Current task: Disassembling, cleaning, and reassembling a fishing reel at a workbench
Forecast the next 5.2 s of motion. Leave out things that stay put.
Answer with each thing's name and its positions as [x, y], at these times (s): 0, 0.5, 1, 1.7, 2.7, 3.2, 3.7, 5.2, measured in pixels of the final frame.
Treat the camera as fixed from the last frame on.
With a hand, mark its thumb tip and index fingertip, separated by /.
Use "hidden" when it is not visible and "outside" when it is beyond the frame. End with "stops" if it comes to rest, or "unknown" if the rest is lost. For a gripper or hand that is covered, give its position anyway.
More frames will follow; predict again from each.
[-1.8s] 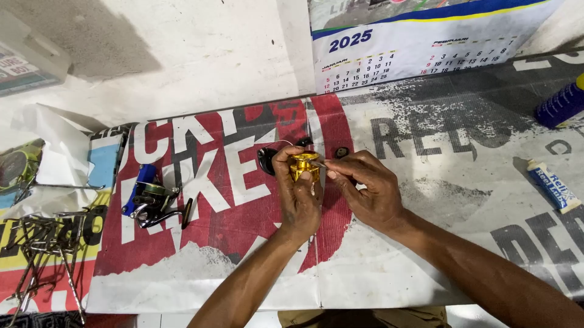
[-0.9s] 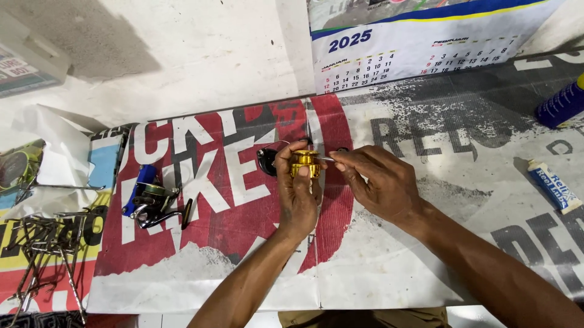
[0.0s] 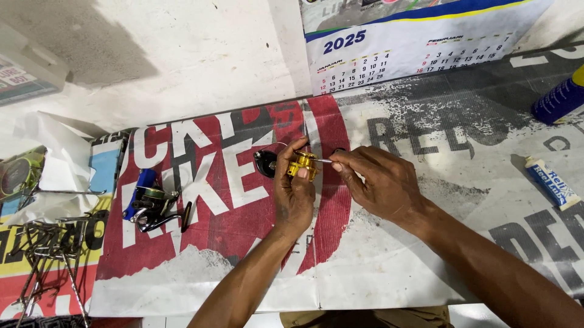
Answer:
right hand: [339, 160]/[326, 149] [340, 164]/[331, 157] [341, 168]/[333, 162] [337, 169]/[327, 163] [335, 168]/[330, 163] [349, 165]/[343, 173] [342, 170]/[338, 184] [340, 166]/[329, 159]

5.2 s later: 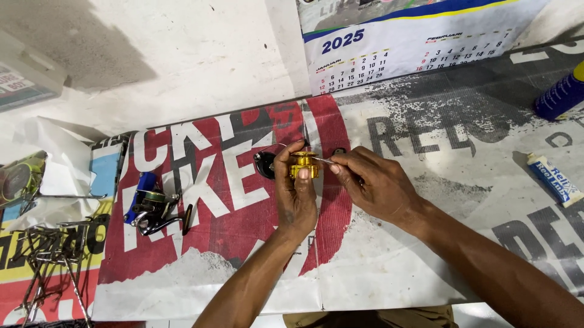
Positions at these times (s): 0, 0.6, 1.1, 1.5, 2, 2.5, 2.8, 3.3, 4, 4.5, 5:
gold reel spool: [304, 165] [305, 165] [305, 167] [306, 170] [308, 177] [310, 186] [306, 185] [304, 190] [304, 183] [316, 180] [315, 178]
small red-handled screwdriver: [328, 162] [330, 162] [330, 164] [330, 168] [329, 178] [327, 190] [321, 186] [322, 193] [325, 187] [338, 181] [343, 177]
left hand: [300, 170]/[301, 145] [304, 171]/[299, 141] [304, 172]/[302, 143] [304, 174]/[306, 146] [300, 176]/[313, 155] [292, 173]/[317, 158] [291, 171]/[315, 166] [299, 170]/[314, 176] [290, 163]/[314, 163] [307, 174]/[318, 154] [311, 174]/[318, 154]
right hand: [339, 166]/[328, 159] [337, 161]/[329, 153] [338, 164]/[332, 162] [338, 169]/[333, 172] [341, 175]/[348, 195] [330, 184]/[354, 208] [330, 185]/[349, 205] [328, 191]/[337, 213] [333, 182]/[337, 193] [338, 175]/[331, 169] [338, 177]/[336, 166]

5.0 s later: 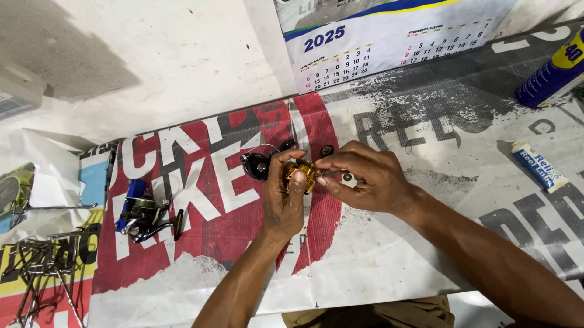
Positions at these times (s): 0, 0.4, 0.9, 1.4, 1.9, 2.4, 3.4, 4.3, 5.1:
gold reel spool: [301, 176] [301, 176] [299, 178] [290, 177] [293, 179] [294, 176] [295, 165] [302, 167] [301, 181]
small red-handled screwdriver: [328, 174] [329, 169] [383, 122] [411, 94] [400, 102] [403, 95] [335, 188] [336, 194] [343, 191]
crumpled stained tissue wad: hidden hidden hidden hidden hidden hidden hidden [315, 166] [318, 181]
left hand: [297, 172]/[303, 152] [295, 169]/[303, 154] [284, 172]/[300, 155] [271, 171]/[290, 152] [278, 175]/[296, 158] [277, 175]/[291, 152] [293, 178]/[307, 154] [310, 181]/[291, 140] [283, 187]/[296, 142]
right hand: [324, 174]/[321, 163] [331, 161]/[327, 158] [363, 119]/[366, 116] [372, 99]/[383, 86] [385, 112]/[379, 95] [386, 99]/[379, 97] [320, 199]/[325, 190] [333, 176]/[318, 173] [322, 190]/[326, 184]

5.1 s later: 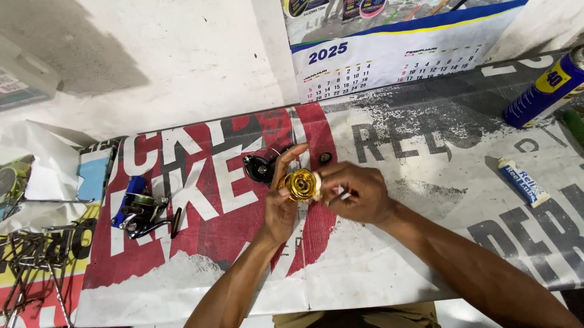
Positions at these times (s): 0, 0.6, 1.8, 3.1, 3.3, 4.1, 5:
gold reel spool: [300, 184] [311, 192] [312, 185] [323, 176] [328, 174] [320, 173] [305, 175]
small red-handled screwdriver: [339, 196] [353, 184] [337, 215] [356, 155] [353, 149] [355, 161] [363, 159]
crumpled stained tissue wad: [317, 185] [326, 186] [324, 200] [331, 162] [348, 175] [331, 165] [331, 159]
left hand: [284, 188]/[298, 147] [308, 196]/[319, 168] [302, 184]/[313, 178] [332, 191]/[316, 166] [330, 191]/[329, 176] [325, 184]/[308, 162] [321, 181]/[300, 157]
right hand: [320, 194]/[324, 188] [330, 180]/[316, 173] [332, 201]/[320, 199] [336, 165]/[338, 163] [340, 163]/[337, 163] [333, 164]/[334, 162] [337, 156]/[336, 151]

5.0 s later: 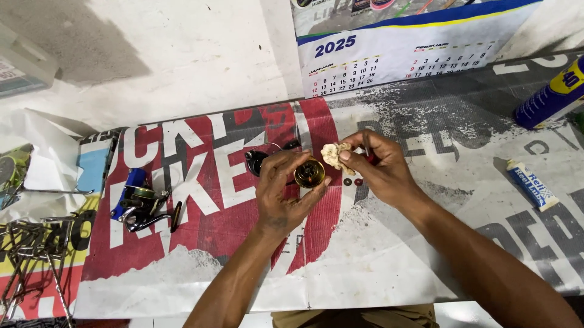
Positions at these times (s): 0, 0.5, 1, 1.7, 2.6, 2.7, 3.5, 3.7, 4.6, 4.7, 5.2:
gold reel spool: [309, 173] [315, 176] [328, 178] [317, 171] [330, 183] [332, 183] [319, 176] [317, 178] [308, 164] [301, 165] [308, 169]
small red-handled screwdriver: [370, 157] [352, 187] [357, 165] [373, 163] [349, 162] [350, 167] [392, 171] [358, 203] [365, 161] [367, 160] [375, 157]
crumpled stained tissue wad: [336, 156] [324, 176] [327, 171] [331, 165] hidden hidden [358, 150] [331, 174] [333, 174] [347, 158] [339, 166]
left hand: [325, 179]/[305, 154] [331, 187]/[318, 161] [332, 186]/[331, 164] [333, 180]/[312, 152] [331, 182]/[333, 178] [331, 185]/[333, 176] [335, 190]/[314, 155] [329, 193]/[312, 162] [314, 167]/[304, 157] [320, 167]/[293, 153] [326, 175]/[300, 157]
right hand: [342, 153]/[341, 148] [328, 179]/[325, 177] [337, 167]/[344, 167] [339, 164]/[346, 151] [335, 173]/[345, 167] [337, 173]/[348, 168] [363, 150]/[374, 147] [341, 174]/[342, 179] [337, 165]/[338, 162] [355, 147]/[355, 145] [348, 158]/[353, 151]

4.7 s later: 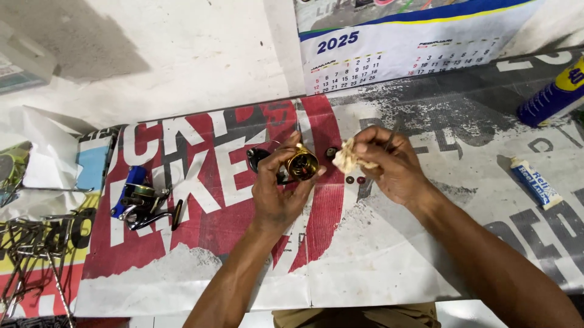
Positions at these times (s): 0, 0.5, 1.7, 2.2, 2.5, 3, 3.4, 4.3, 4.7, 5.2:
gold reel spool: [303, 165] [310, 169] [305, 176] [312, 177] [317, 179] [307, 182] [303, 176] [332, 169] [324, 166] [306, 157]
small red-handled screwdriver: [370, 160] [378, 156] hidden [385, 151] [381, 162] [343, 206] [348, 201] [357, 189] [348, 189] [328, 201]
crumpled stained tissue wad: [349, 158] [342, 165] [347, 161] [346, 149] [337, 148] hidden hidden hidden [306, 185] [311, 185]
left hand: [322, 167]/[296, 152] [328, 174]/[302, 157] [318, 173]/[294, 166] [331, 190]/[299, 161] [323, 196]/[315, 160] [285, 186]/[303, 161] [300, 179]/[303, 160] [285, 169]/[307, 154] [305, 184]/[311, 148] [297, 169]/[310, 143]
right hand: [358, 147]/[358, 145] [351, 158]/[355, 150] [358, 149]/[357, 150] [360, 142]/[361, 140] [351, 148]/[356, 138] [319, 206]/[313, 193] [342, 173]/[343, 135] [325, 189]/[337, 163] [330, 183]/[334, 154] [314, 193]/[312, 175]

